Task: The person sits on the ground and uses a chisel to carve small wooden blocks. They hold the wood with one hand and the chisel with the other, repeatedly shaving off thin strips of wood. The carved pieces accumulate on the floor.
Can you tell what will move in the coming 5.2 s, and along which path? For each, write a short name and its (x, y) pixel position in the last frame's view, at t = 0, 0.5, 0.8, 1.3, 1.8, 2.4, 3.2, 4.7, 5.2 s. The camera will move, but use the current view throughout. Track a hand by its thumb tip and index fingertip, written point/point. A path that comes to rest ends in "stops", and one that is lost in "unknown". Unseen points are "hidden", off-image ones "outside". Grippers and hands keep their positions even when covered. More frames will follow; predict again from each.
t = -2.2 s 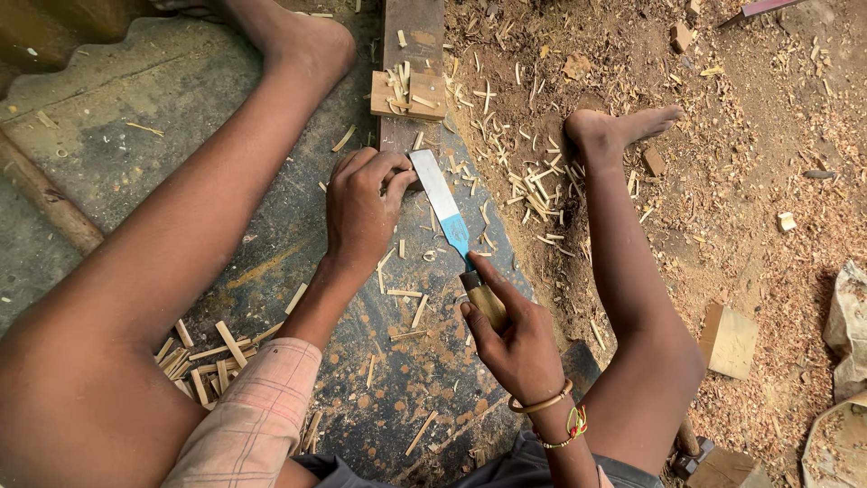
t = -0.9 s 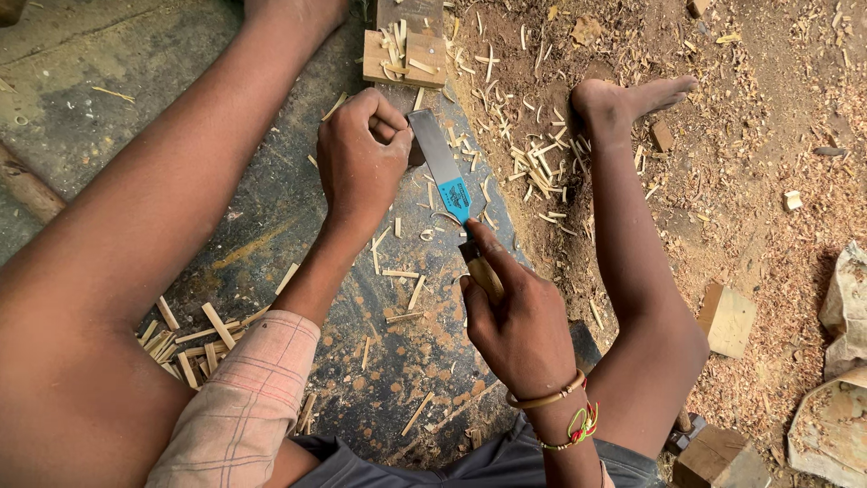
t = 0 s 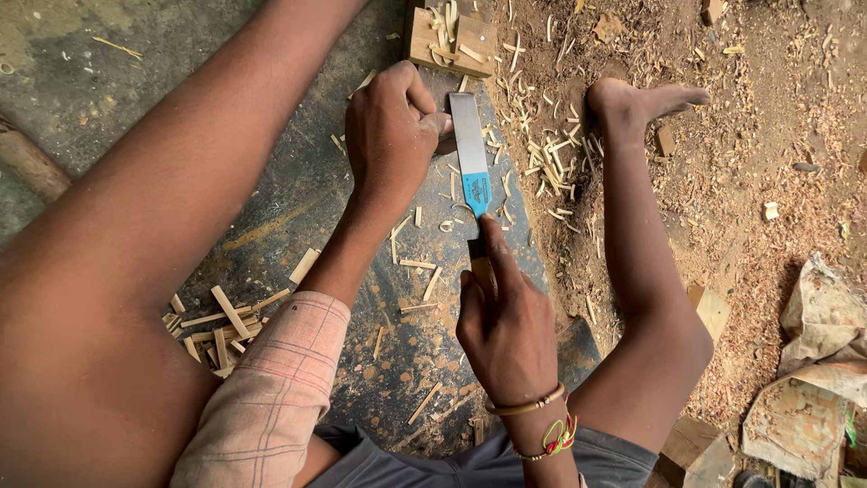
chisel with blue blade and wooden handle: (477, 194) (468, 189) (466, 185) (509, 209) (467, 275) (489, 266) (602, 290) (482, 319) (486, 319)
thin pale wooden strip: (461, 88) (461, 81) (466, 79) (465, 104) (463, 96) (674, 307) (540, 310) (470, 192) (484, 193)
left hand: (446, 116)/(424, 112) (445, 115)/(421, 112) (444, 113)/(421, 112) (451, 120)/(437, 117) (444, 123)/(440, 124) (633, 325)/(654, 315) (525, 337)/(525, 335) (458, 223)/(464, 216) (477, 227)/(474, 228)
right hand: (470, 279)/(496, 212) (454, 266)/(482, 205) (446, 260)/(479, 201) (484, 281)/(521, 232) (473, 344)/(493, 301) (484, 323)/(497, 306) (538, 322)/(559, 306) (487, 390)/(486, 326) (492, 389)/(490, 326)

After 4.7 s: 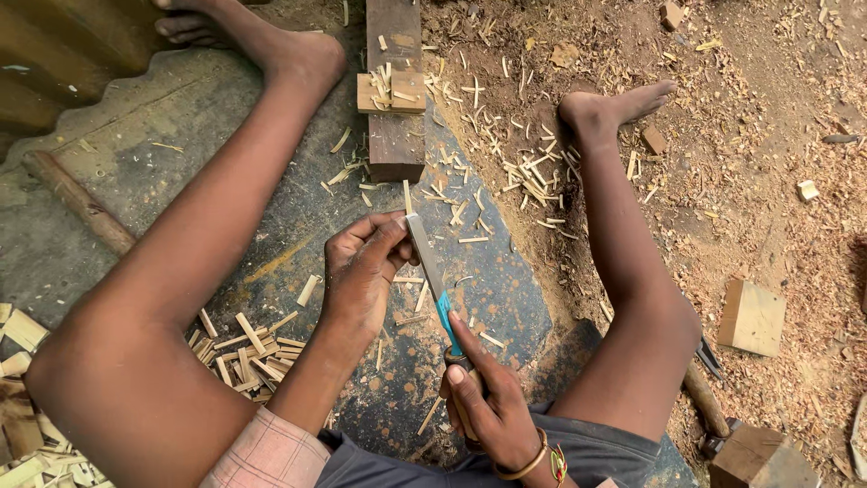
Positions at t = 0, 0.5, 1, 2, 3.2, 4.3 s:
chisel with blue blade and wooden handle: (446, 309) (448, 308) (499, 278) (458, 322) (478, 291) (436, 282)
thin pale wooden strip: (408, 201) (412, 198) (481, 252) (424, 203) (425, 241) (590, 187)
left hand: (400, 226)/(410, 221) (410, 225)/(412, 227) (469, 272)/(473, 272) (424, 242)/(422, 191) (420, 273)/(413, 228) (587, 192)/(581, 207)
right hand: (454, 370)/(453, 316) (457, 368)/(456, 315) (494, 335)/(506, 280) (463, 381)/(467, 322) (481, 348)/(486, 299) (440, 361)/(453, 320)

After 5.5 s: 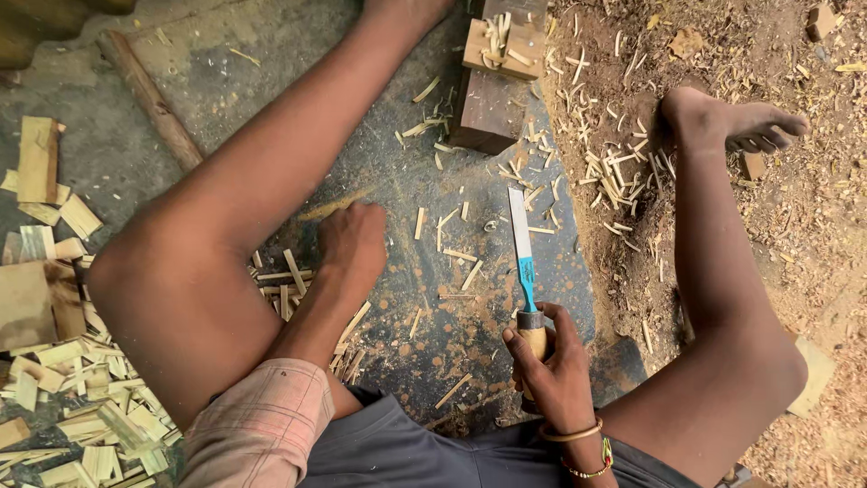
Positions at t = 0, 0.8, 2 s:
chisel with blue blade and wooden handle: (526, 278) (548, 233) (609, 268)
left hand: (369, 231)/(370, 230) (395, 269)/(406, 270) (496, 141)/(484, 147)
right hand: (508, 334)/(529, 311) (526, 318)/(545, 273) (581, 315)/(594, 297)

